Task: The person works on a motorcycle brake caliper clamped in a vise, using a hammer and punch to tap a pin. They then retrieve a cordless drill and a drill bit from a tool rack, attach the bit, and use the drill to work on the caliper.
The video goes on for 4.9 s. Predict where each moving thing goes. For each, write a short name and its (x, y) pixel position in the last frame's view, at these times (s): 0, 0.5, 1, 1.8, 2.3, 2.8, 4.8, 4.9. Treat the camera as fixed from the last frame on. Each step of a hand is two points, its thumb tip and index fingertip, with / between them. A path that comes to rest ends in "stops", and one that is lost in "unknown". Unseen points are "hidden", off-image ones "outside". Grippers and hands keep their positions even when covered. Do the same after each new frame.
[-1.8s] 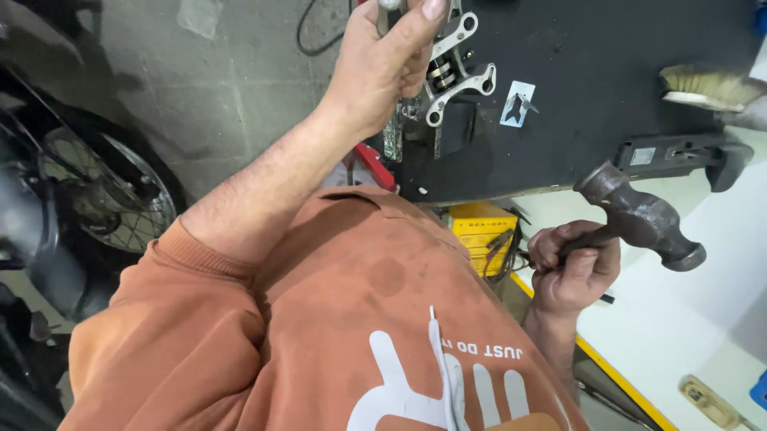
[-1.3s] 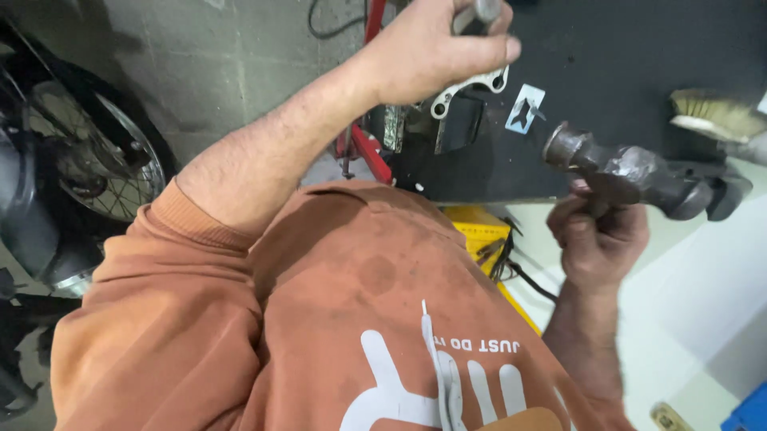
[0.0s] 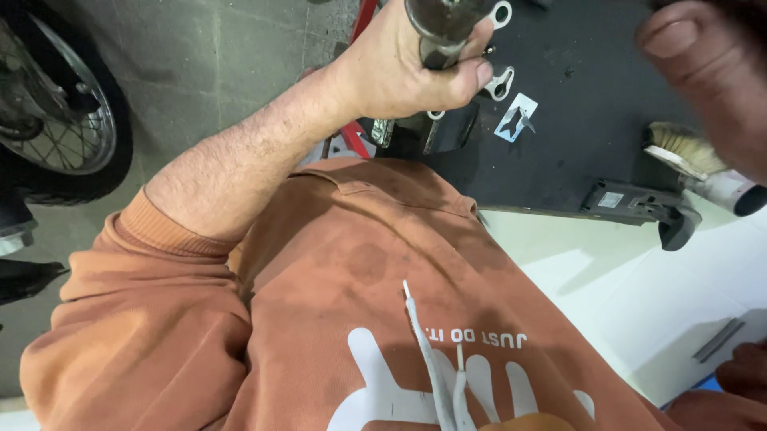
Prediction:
ball-peen hammer: (461, 12) (565, 9) (596, 16) (607, 12) (606, 23) (632, 10) hidden (645, 19)
dark-handled screwdriver with metal striking cap (punch): (439, 53) (449, 58) (460, 54) (481, 53) (488, 52) (502, 43) (510, 23) (505, 32)
left hand: (478, 74)/(444, 76) (484, 80)/(458, 78) (494, 86)/(493, 72) (503, 89)/(493, 81) (504, 94)/(496, 78) (519, 91)/(521, 71) (510, 87)/(510, 76) (513, 91)/(517, 75)
right hand: (623, 68)/(614, 46) (651, 79)/(636, 64) (666, 100)/(648, 78) (667, 87)/(640, 43) (671, 110)/(655, 119) (682, 50)/(666, 19) unknown

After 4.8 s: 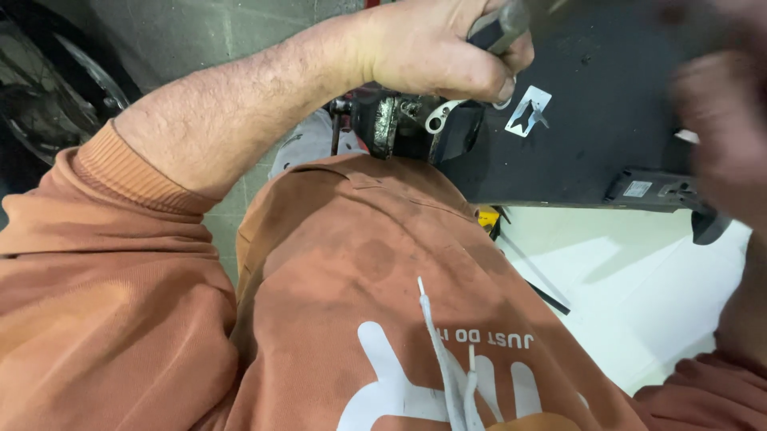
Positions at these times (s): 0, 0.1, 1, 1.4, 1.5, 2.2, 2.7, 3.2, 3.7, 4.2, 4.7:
ball-peen hammer: hidden (647, 11) (682, 24) (674, 23) (648, 40) (678, 23) (624, 29) (560, 32) (562, 31) (671, 83) (705, 74)
dark-handled screwdriver with metal striking cap (punch): (496, 30) (490, 41) (496, 61) (490, 55) (481, 55) (500, 43) (477, 54) (491, 54) (498, 67) (521, 78) (528, 76)
left hand: (499, 96)/(500, 83) (501, 101)/(507, 82) (490, 124)/(476, 113) (487, 117)/(476, 98) (485, 119)/(473, 99) (498, 112)/(502, 97) (493, 111)/(503, 83) (506, 106)/(525, 84) (526, 100)/(511, 99) (549, 108)/(539, 100) (550, 102)/(528, 108)

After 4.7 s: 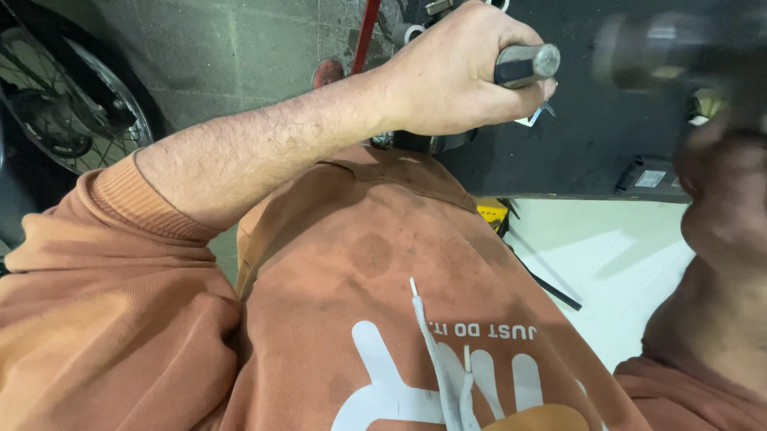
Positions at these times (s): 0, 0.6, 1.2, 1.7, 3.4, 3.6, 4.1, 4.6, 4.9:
ball-peen hammer: (713, 57) (678, 74) (701, 69) (678, 67) (625, 107) (602, 102) (609, 91) (587, 6) hidden
dark-handled screwdriver with metal striking cap (punch): (525, 65) (513, 89) (528, 84) (521, 72) hidden (225, 71) (149, 46) outside hidden
left hand: (548, 91)/(526, 98) (538, 114)/(531, 103) (540, 111)/(513, 108) (537, 111)/(508, 110) outside (233, 88)/(219, 55) (140, 66)/(132, 32) outside unknown
right hand: (698, 151)/(697, 101) (687, 151)/(674, 129) (686, 146)/(665, 133) (682, 142)/(672, 115) (595, 151)/(627, 124) (570, 135)/(601, 113) (579, 122)/(599, 96) outside unknown

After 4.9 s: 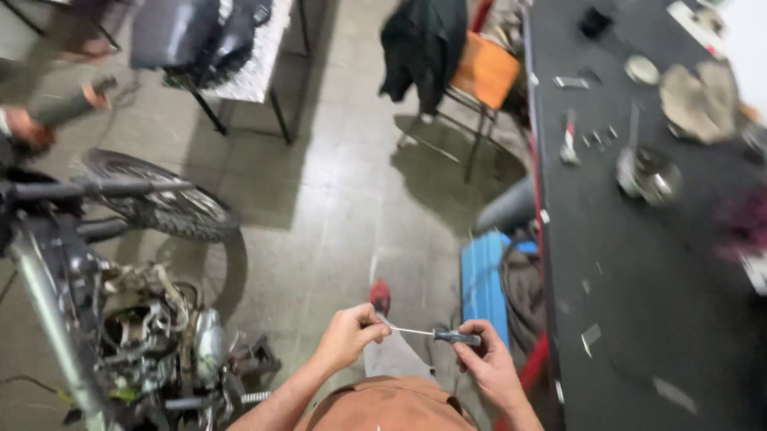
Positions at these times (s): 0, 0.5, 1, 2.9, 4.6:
dark-handled screwdriver with metal striking cap (punch): (443, 336) (413, 79) outside outside outside
left hand: (384, 328)/(378, 331) (295, 127)/(292, 138) outside outside outside
right hand: (457, 345)/(461, 331) (431, 73)/(429, 75) outside outside outside

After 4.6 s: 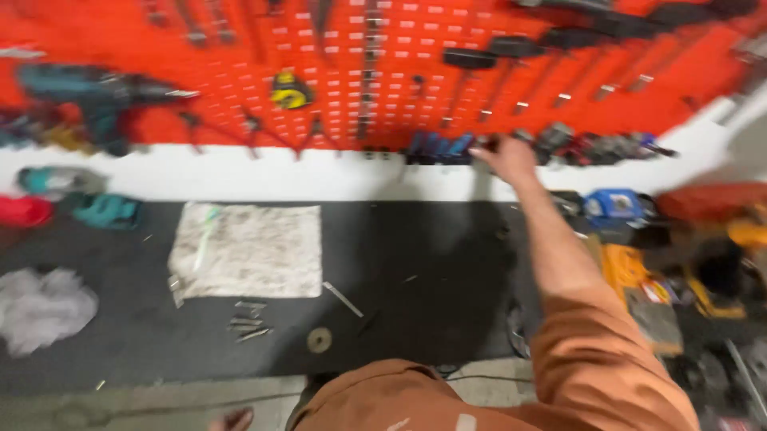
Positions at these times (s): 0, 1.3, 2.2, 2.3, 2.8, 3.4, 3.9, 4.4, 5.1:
teal and black cordless drill: (98, 96) (281, 293) (467, 359) (469, 374) (488, 424) outside outside outside outside
short silver drill bit: (182, 93) (309, 188) (488, 277) (483, 306) (446, 303) hidden hidden hidden hidden
left hand: (243, 399)/(243, 395) (292, 335)/(299, 309) (503, 284)/(502, 311) (495, 308)/(514, 324) (452, 228)/(464, 235) (522, 414)/(520, 426) outside outside outside
right hand: (473, 147)/(485, 141) (302, 353)/(326, 276) (501, 390)/(522, 365) (502, 420)/(522, 393) (492, 430)/(507, 411) outside outside outside outside

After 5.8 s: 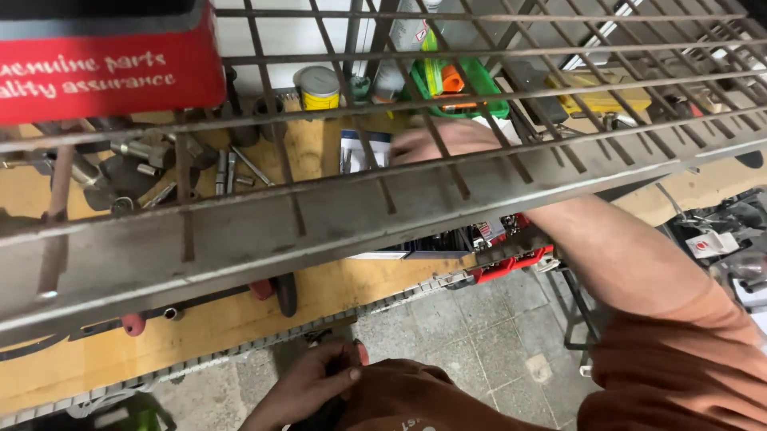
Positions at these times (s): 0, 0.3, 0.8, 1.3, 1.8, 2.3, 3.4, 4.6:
teal and black cordless drill: (324, 413) (313, 420) (304, 421) (299, 424) (295, 427) (296, 424) (299, 415) (307, 425)
left hand: (359, 372)/(356, 371) (345, 377)/(342, 378) (339, 375)/(339, 376) (334, 374)/(334, 375) (331, 375)/(330, 377) (329, 373)/(328, 376) (330, 362)/(331, 362) (344, 369)/(357, 332)
right hand: (420, 191)/(406, 170) (381, 192)/(367, 176) (366, 191)/(362, 173) (370, 180)/(370, 177) (368, 186)/(354, 162) (372, 175)/(365, 166) (368, 174)/(367, 171) (382, 357)/(368, 336)

